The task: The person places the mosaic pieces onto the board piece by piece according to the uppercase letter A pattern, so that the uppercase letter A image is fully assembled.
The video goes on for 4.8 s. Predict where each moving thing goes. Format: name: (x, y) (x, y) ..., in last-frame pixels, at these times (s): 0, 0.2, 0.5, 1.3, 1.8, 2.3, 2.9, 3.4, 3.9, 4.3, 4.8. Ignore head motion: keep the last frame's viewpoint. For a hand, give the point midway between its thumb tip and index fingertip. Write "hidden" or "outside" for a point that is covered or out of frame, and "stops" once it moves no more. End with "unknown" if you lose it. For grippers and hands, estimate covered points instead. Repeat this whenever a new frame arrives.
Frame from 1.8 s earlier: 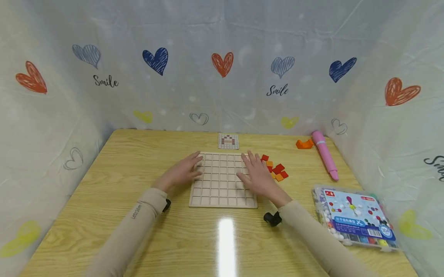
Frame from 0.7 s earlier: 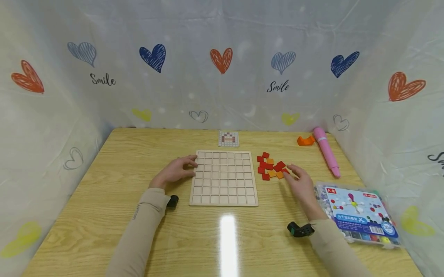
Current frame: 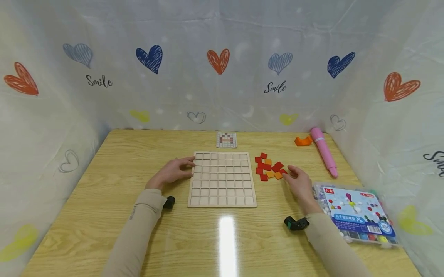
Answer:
red square mosaic tile: (283, 172) (283, 172) (283, 171) (283, 177) (284, 176) (263, 156) (229, 153) (222, 154) stops
right hand: (285, 170) (284, 170) (283, 170) (280, 176) (281, 176) (261, 160) (226, 154) (220, 155) (220, 155) (220, 155) (229, 155)

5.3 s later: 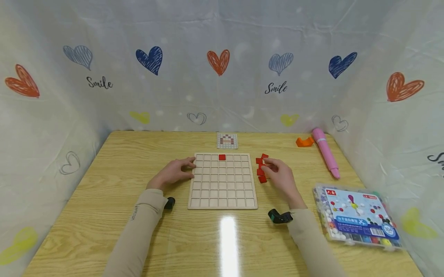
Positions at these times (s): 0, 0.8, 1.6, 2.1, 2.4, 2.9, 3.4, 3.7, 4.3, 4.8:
red square mosaic tile: (280, 166) (280, 166) (280, 167) (284, 166) (288, 165) (288, 165) (283, 160) (266, 154) (234, 156) (221, 160)
right hand: (262, 163) (287, 167) (281, 166) (283, 167) (288, 164) (286, 165) (280, 159) (263, 155) (231, 157) (217, 161)

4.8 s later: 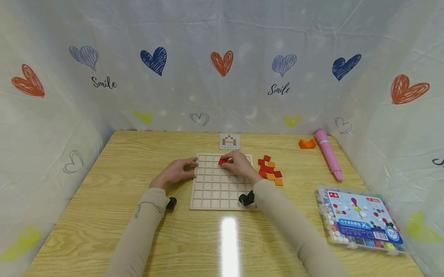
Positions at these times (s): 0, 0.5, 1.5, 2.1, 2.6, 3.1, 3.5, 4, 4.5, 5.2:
red square mosaic tile: (278, 174) (278, 174) (278, 174) (278, 174) (278, 174) (278, 174) (278, 174) (277, 174) (288, 171) (289, 172)
right hand: (219, 162) (214, 162) (214, 163) (241, 165) (280, 170) (287, 172) (282, 172) (278, 173) (287, 172) (286, 172)

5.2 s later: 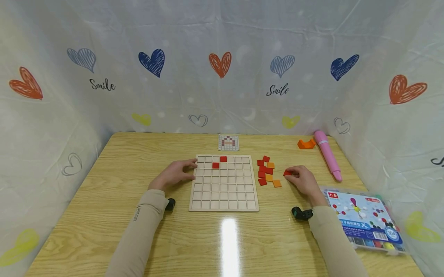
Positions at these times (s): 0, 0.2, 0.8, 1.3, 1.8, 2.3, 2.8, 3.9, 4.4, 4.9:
red square mosaic tile: (288, 172) (287, 172) (275, 163) (251, 162) (240, 162) (235, 166) stops
right hand: (286, 173) (285, 171) (272, 164) (249, 162) (239, 162) (233, 166) (230, 165) (229, 165) (242, 167) (273, 171)

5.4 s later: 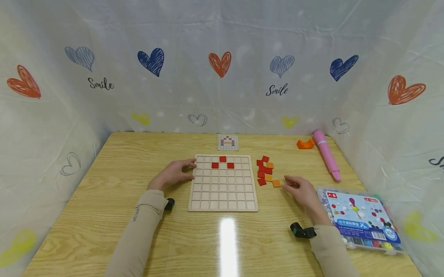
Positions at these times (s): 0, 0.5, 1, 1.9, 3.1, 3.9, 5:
red square mosaic tile: (262, 182) (262, 182) (262, 182) (260, 183) (264, 191) (247, 170) (208, 171)
right hand: (282, 180) (280, 180) (267, 183) (260, 181) (262, 191) (245, 171) (206, 171)

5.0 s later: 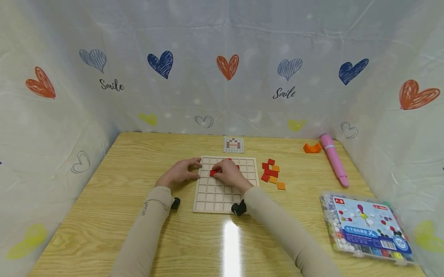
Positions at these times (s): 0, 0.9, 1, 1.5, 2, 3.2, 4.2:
red square mosaic tile: (265, 178) (265, 178) (265, 178) (265, 178) (265, 178) (263, 178) (270, 188)
right hand: (211, 173) (210, 173) (210, 173) (229, 173) (267, 175) (265, 177) (269, 188)

